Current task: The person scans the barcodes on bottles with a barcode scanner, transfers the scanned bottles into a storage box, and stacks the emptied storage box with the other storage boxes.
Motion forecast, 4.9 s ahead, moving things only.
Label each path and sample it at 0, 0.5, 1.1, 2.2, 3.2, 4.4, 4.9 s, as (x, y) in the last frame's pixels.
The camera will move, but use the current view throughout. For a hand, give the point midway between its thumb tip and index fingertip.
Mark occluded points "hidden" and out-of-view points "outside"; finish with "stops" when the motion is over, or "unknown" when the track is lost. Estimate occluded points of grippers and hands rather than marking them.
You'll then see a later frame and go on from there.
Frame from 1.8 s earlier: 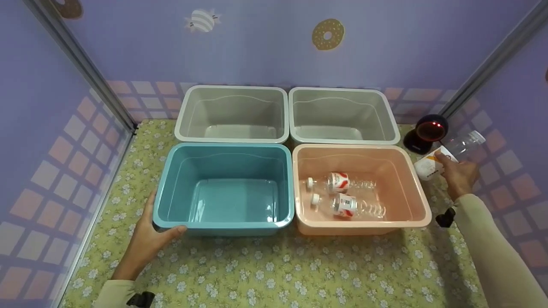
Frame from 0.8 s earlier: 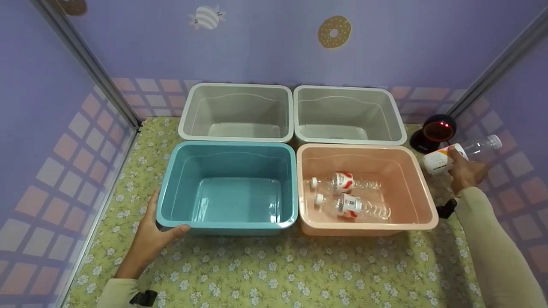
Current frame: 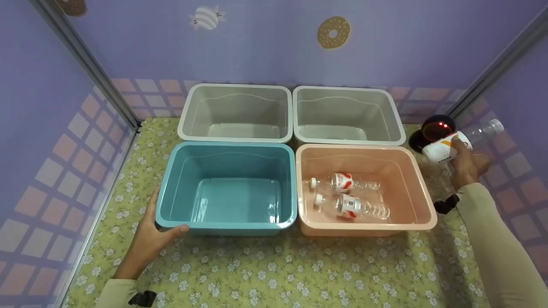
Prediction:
clear bottle with white and orange label: (461, 141) (456, 134) (452, 124) (445, 108) (425, 106) (395, 107) (387, 108)
right hand: (451, 138) (450, 134) (447, 123) (443, 107) (421, 106) (393, 106) (387, 107)

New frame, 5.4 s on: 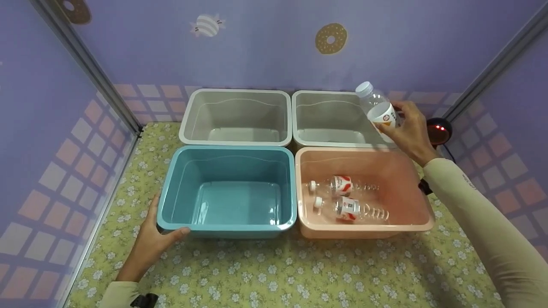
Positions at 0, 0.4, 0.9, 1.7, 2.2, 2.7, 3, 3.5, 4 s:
clear bottle with white and orange label: (378, 110) (372, 114) (364, 116) (351, 124) (346, 127) (347, 129) (344, 129) (340, 133) (340, 133)
right hand: (379, 112) (374, 117) (367, 119) (355, 125) (350, 128) (348, 129) (345, 129) (346, 126) (341, 127)

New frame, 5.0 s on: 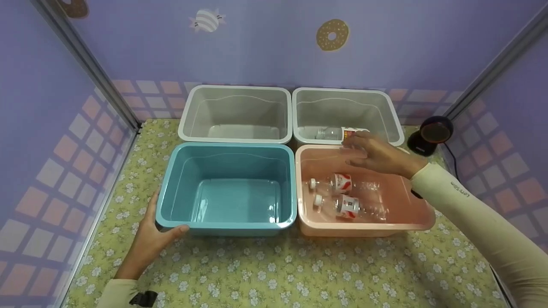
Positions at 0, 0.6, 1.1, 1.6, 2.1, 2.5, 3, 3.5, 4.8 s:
clear water bottle with red and white label: (352, 206) (352, 206) (352, 206) (352, 206) (352, 206) (351, 207) (351, 208) (351, 208) (349, 188)
right hand: (342, 151) (343, 170) (341, 182) (342, 193) (344, 200) (341, 203) (341, 203) (341, 202) (339, 183)

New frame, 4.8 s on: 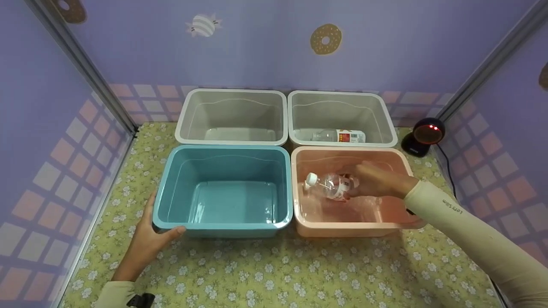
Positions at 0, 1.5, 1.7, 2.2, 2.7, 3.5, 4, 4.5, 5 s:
clear water bottle with red and white label: (344, 188) (357, 165) (360, 160) (368, 155) (376, 149) (391, 143) (403, 140) (410, 142) (416, 144)
right hand: (334, 184) (352, 158) (356, 154) (364, 148) (373, 143) (386, 136) (399, 133) (406, 133) (413, 136)

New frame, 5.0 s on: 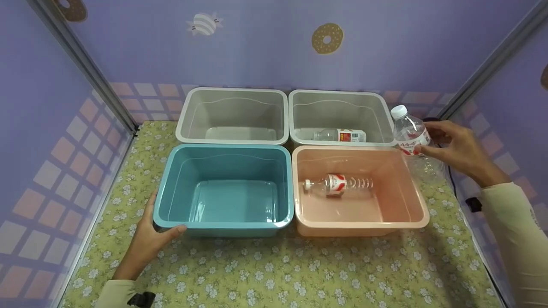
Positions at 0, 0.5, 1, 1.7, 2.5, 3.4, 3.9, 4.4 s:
clear water bottle with red and white label: (417, 144) (421, 147) (427, 150) (433, 148) (446, 147) (443, 151) (445, 152) (447, 147)
right hand: (414, 135) (421, 138) (425, 142) (433, 140) (449, 139) (441, 144) (442, 145) (448, 140)

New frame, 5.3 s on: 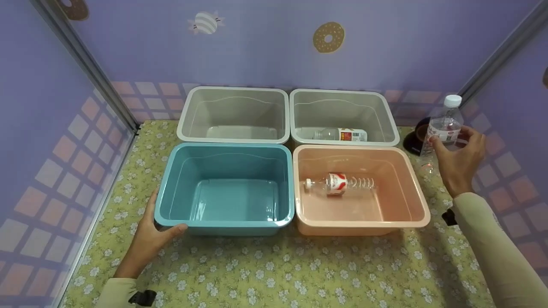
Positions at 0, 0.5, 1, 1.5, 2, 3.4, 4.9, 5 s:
clear water bottle with red and white label: (442, 136) (436, 130) (426, 129) (413, 126) (399, 123) (366, 118) (319, 116) (316, 116)
right hand: (443, 130) (436, 125) (425, 124) (411, 122) (399, 120) (366, 115) (319, 112) (316, 112)

